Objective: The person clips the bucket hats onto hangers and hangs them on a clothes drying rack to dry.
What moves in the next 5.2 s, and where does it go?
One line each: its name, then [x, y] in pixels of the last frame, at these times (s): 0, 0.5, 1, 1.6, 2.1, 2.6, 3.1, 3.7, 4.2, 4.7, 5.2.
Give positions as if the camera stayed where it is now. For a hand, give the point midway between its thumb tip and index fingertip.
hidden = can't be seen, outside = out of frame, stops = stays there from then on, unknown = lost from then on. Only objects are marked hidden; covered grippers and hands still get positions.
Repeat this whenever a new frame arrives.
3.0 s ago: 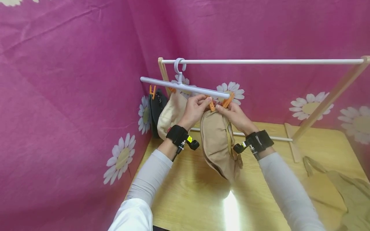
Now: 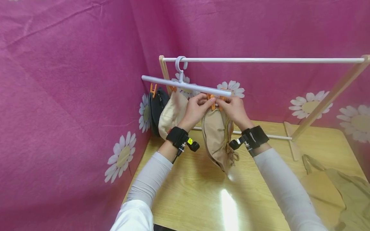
beige bucket hat: [217, 137] [216, 137] [215, 141] [218, 142] [229, 139] stops
khaki and straw sun hat: [340, 198] [340, 198] [340, 198] [340, 198] [340, 198] [340, 198] [340, 198] [340, 198] [348, 205] stops
orange clothespin: [212, 103] [212, 103] [212, 103] [212, 99] [216, 95] stops
orange clothespin: [223, 102] [222, 103] [223, 104] [238, 103] [241, 112] [239, 116] [232, 120] [211, 106] [199, 100] [197, 98] [199, 94]
left hand: [215, 99] [214, 100] [214, 100] [215, 100] [236, 110] [242, 115] [235, 117] [215, 107] [202, 98] [201, 96] [202, 90]
right hand: [218, 103] [220, 103] [219, 101] [229, 104] [235, 110] [237, 112] [258, 128] [301, 166] [308, 179] [301, 182] [304, 182]

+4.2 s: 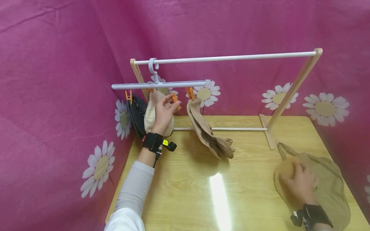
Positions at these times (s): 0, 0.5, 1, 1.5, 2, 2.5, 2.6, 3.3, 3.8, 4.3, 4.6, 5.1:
khaki and straw sun hat: [317, 184] [317, 184] [318, 185] [318, 185] [318, 185] [318, 188] [317, 189] [295, 182] [289, 183] [284, 193] [275, 195] [255, 192]
orange clothespin: [176, 101] [174, 99] [175, 94] stops
left hand: [179, 99] [178, 96] [178, 91] [176, 90] [174, 89] [175, 89] stops
right hand: [284, 165] [278, 169] [280, 169] [282, 171] [281, 172] [283, 174] [284, 172] [301, 167] [300, 159] [291, 162] [291, 165] [269, 161]

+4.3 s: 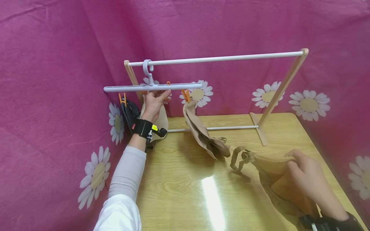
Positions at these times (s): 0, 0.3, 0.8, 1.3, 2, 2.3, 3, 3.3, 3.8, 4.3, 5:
khaki and straw sun hat: [282, 186] [275, 188] [255, 185] [227, 190] [205, 190] [206, 192] [203, 192] [202, 190] [197, 195] [195, 200] [189, 194]
right hand: [285, 156] [286, 159] [266, 156] [242, 161] [217, 160] [212, 166] [207, 157] [208, 158] [202, 165] [189, 171] [183, 167]

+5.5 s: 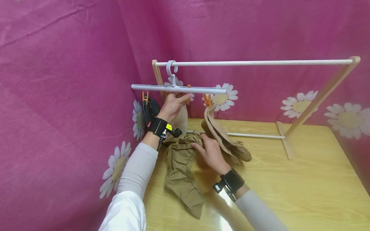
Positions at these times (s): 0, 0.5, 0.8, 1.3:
khaki and straw sun hat: [191, 171] [191, 161] [187, 153] [184, 146]
right hand: [198, 142] [198, 134] [197, 128] [196, 122]

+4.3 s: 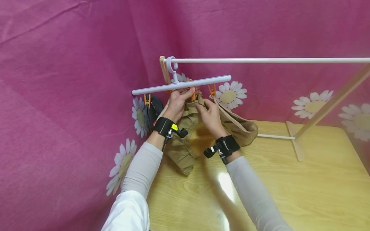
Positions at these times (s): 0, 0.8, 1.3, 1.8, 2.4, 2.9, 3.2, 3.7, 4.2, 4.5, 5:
left hand: [195, 87] [195, 87] [195, 87] [195, 88] [195, 89] [195, 88] [194, 88] [195, 90] [195, 90] stops

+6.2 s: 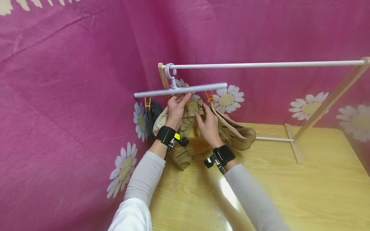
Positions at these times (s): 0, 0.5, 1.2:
right hand: [201, 108] [204, 111] [205, 118]

